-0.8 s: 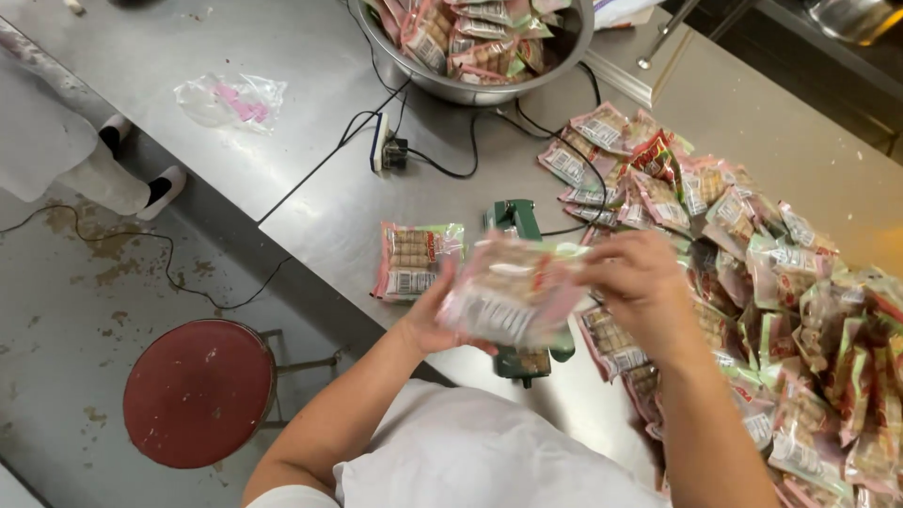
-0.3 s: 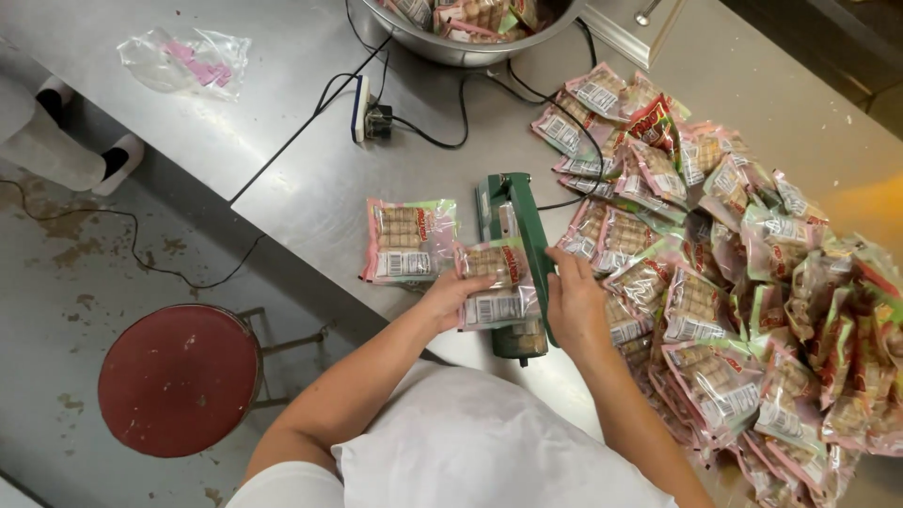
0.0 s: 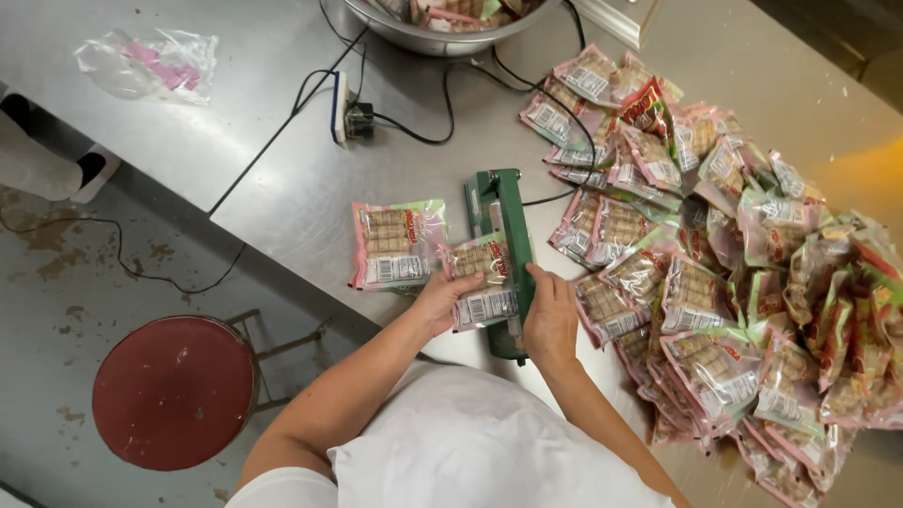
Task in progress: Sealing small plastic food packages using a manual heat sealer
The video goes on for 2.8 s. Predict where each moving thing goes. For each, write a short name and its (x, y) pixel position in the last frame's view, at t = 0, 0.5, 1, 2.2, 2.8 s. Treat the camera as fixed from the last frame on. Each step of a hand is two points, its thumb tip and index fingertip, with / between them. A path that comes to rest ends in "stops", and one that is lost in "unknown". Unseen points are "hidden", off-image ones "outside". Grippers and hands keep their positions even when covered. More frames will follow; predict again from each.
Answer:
pink and green snack packet: (481, 281) (480, 281) (480, 280) (401, 243) (401, 243)
green heat sealer with hinged lever: (514, 257) (509, 249) (513, 246) (536, 264) (536, 264)
pink and green snack packet: (696, 296) (696, 296) (696, 296) (714, 305) (479, 310)
left hand: (490, 277)/(487, 269) (490, 277)/(487, 269) (490, 285)/(484, 272) (569, 305)/(561, 241) (465, 324)/(467, 303)
right hand: (540, 289)/(528, 267) (537, 289)/(526, 268) (538, 289)/(525, 265) (765, 309)/(754, 304) (579, 263)/(577, 253)

